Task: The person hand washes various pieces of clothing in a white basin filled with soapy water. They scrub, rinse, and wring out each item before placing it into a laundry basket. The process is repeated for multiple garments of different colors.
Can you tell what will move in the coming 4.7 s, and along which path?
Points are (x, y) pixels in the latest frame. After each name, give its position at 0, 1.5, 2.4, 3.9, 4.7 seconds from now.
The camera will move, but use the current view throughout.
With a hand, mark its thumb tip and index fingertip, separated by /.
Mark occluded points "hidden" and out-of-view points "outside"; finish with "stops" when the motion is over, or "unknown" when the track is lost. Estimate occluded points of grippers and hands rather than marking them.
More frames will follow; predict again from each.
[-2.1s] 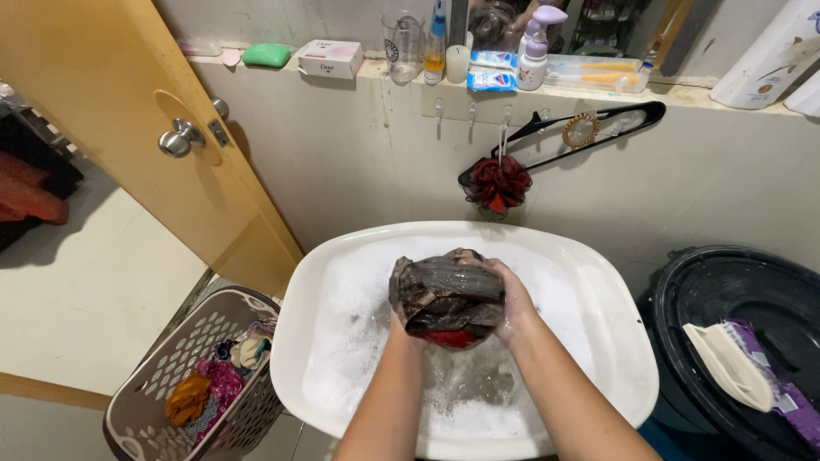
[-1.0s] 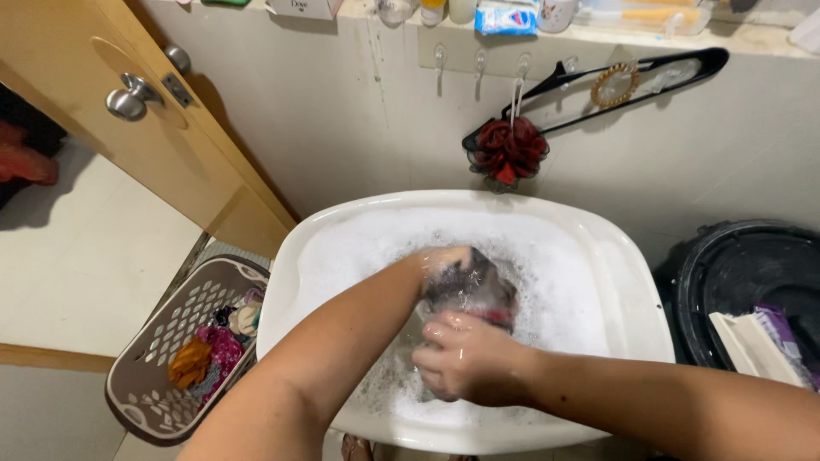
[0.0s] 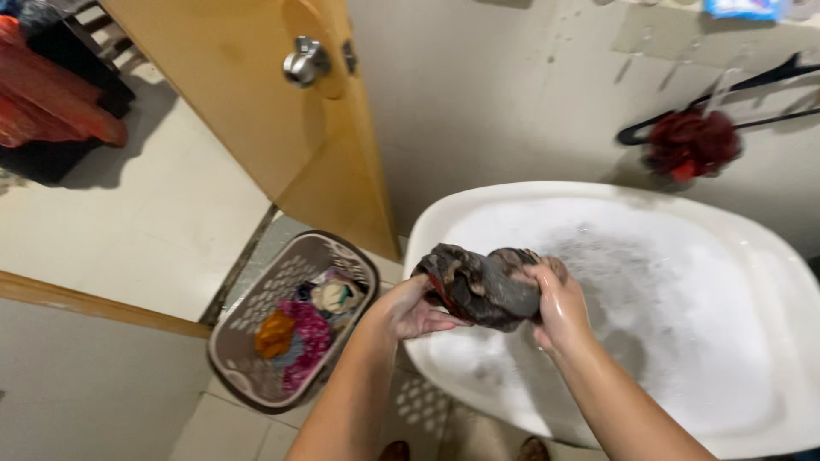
left hand: (436, 274)/(453, 288) outside outside outside outside
right hand: (529, 270)/(531, 262) outside outside outside outside

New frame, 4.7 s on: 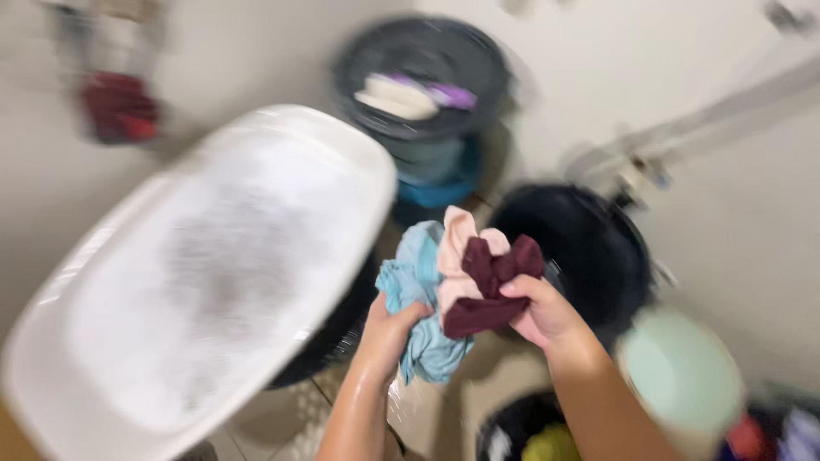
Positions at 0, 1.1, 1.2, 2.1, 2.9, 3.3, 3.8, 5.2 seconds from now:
light blue garment: (420, 301) (181, 279) (192, 286) (153, 249) (255, 307) (256, 317) (106, 237) (194, 259)
pale pink garment: (459, 254) (149, 221) stops
dark maroon garment: (495, 282) (247, 214) (247, 214) (247, 214) (247, 214) (247, 214) hidden hidden
left hand: (426, 308)/(424, 283) (107, 283)/(67, 256) (177, 301)/(147, 279) (175, 300)/(155, 304) (239, 355)/(232, 336) (186, 354)/(193, 353) outside (150, 261)/(152, 247)
right hand: (509, 289)/(487, 263) (236, 232)/(260, 229) (244, 273)/(257, 258) (87, 181)/(86, 190) (300, 288)/(296, 290) (287, 252)/(287, 259) (123, 103)/(126, 122) (188, 219)/(193, 236)

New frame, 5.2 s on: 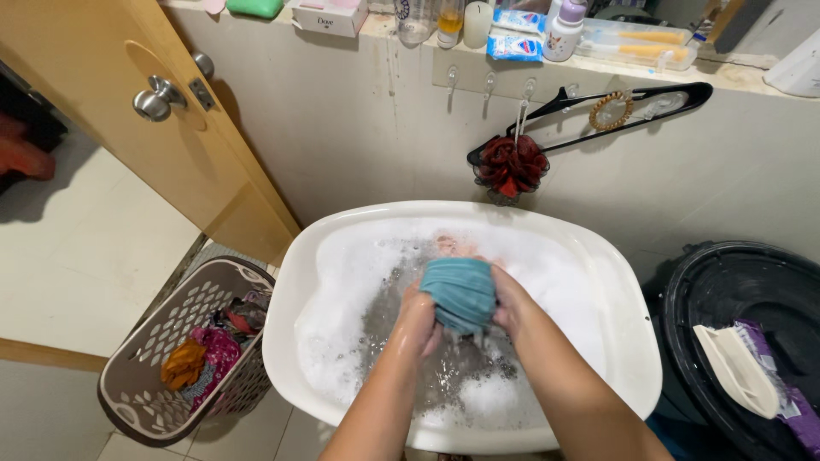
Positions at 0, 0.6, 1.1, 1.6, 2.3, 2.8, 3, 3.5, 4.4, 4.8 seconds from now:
light blue garment: (459, 293) (435, 303) (423, 311) (414, 314) (225, 306) (234, 310) stops
pale pink garment: (451, 246) (451, 246) (451, 246) (451, 246) (451, 246) (428, 310) (405, 295) (426, 298) (423, 266) (420, 295)
left hand: (441, 276)/(450, 265) (399, 275)/(422, 268) (442, 277)/(449, 287) (412, 289)/(424, 305) (253, 309)/(240, 303) (388, 306)/(391, 310) (403, 293)/(429, 297) (413, 314)/(389, 291) (369, 261)/(365, 263) (417, 327)/(405, 306)
right hand: (479, 256)/(466, 264) (459, 258)/(446, 269) (406, 354)/(404, 344) (414, 346)/(426, 334) (447, 303)/(454, 285) (451, 303)/(448, 305) (437, 295)/(430, 291) (445, 296)/(475, 280) (489, 238)/(482, 227) (437, 310)/(437, 317)

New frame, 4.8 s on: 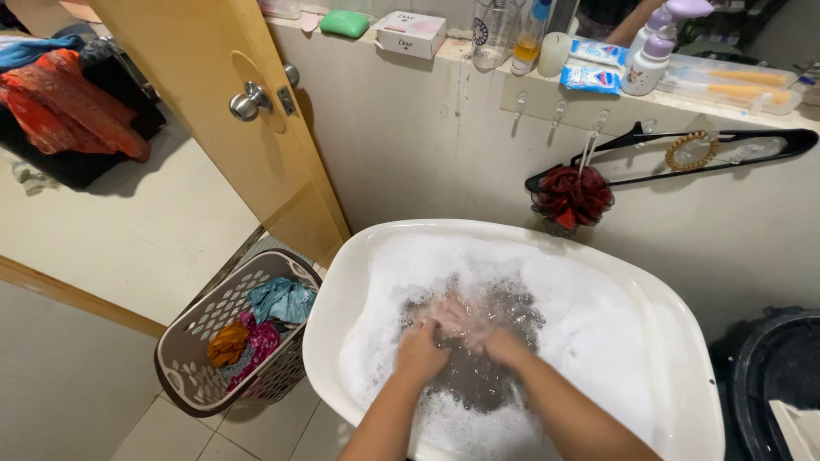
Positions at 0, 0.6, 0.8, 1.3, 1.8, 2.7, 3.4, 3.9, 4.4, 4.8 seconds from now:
pale pink garment: (457, 320) (498, 289) (485, 297) (453, 281) (470, 309) (264, 327) stops
dark maroon garment: hidden hidden hidden hidden hidden (466, 365) (459, 344) (466, 332) (467, 318) (485, 316)
left hand: (449, 351)/(438, 328) (483, 278)/(495, 278) (462, 288)/(480, 284) (463, 273)/(467, 289) (461, 279)/(466, 292) (438, 321)/(464, 336) (448, 392)/(431, 364) (444, 314)/(460, 310) (449, 287)/(465, 300) (492, 299)/(502, 308)
right hand: (470, 336)/(469, 343) (540, 287)/(529, 309) (524, 282)/(497, 283) (480, 275)/(472, 300) (474, 284)/(469, 298) (472, 318)/(464, 315) (500, 390)/(499, 375) (480, 306)/(476, 321) (474, 288)/(466, 299) (484, 264)/(477, 278)

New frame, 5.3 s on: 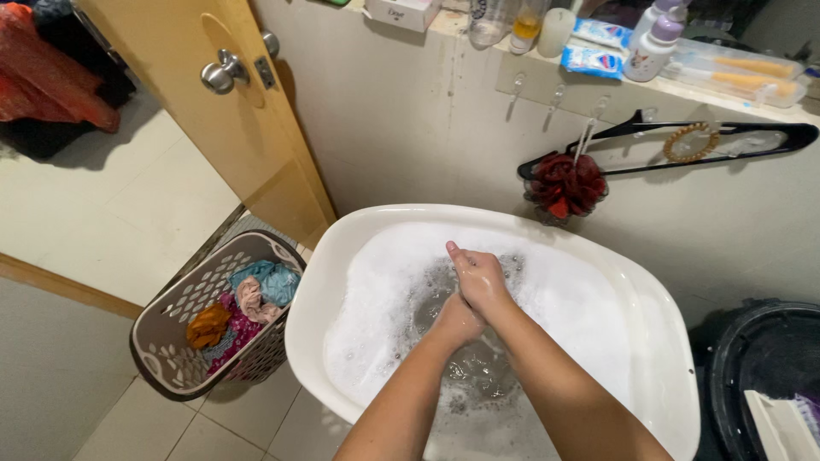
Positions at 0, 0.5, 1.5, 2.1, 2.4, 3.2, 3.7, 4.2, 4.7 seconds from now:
dark maroon garment: (468, 297) (382, 243) hidden hidden hidden hidden hidden hidden hidden
mustard yellow shirt: hidden hidden outside outside outside hidden (499, 362) (488, 305) (481, 306)
left hand: (496, 305)/(493, 297) (373, 307)/(366, 304) outside outside outside outside (445, 259)/(437, 230) (456, 359)/(462, 292) (450, 337)/(465, 312)
right hand: (448, 247)/(460, 277) (436, 223)/(427, 233) outside outside outside unknown

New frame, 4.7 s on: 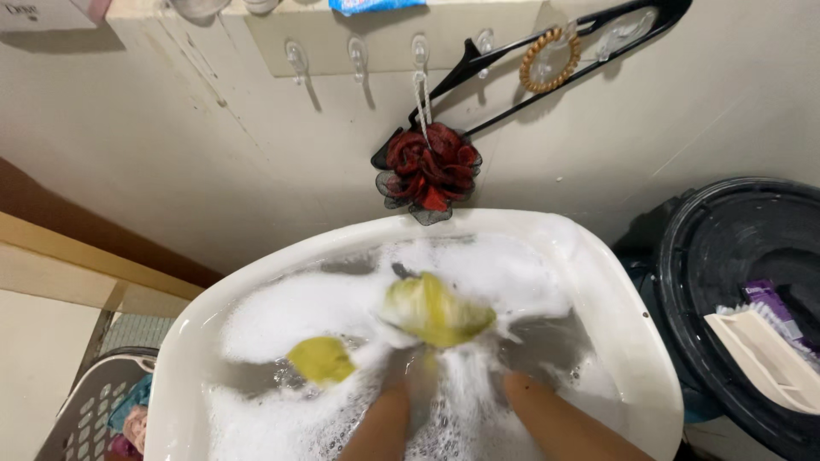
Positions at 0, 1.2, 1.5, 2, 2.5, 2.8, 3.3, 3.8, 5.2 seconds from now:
mustard yellow shirt: (429, 314) (429, 253) (414, 325) (388, 353) (479, 259) (447, 253) (384, 302) (401, 311) (340, 431)
left hand: (411, 362)/(415, 328) (127, 149)/(147, 100) (330, 331)/(334, 317) (404, 412)/(343, 368) (392, 257)/(391, 250) (404, 241)/(415, 228) (302, 308)/(335, 276) (340, 281)/(374, 270) (312, 347)/(348, 353)
right hand: (459, 355)/(468, 324) (680, 1)/outside (470, 288)/(461, 289) (416, 313)/(413, 323) (743, 141)/(702, 130) (441, 323)/(472, 262) (435, 286)/(412, 273) (462, 270)/(439, 254) outside

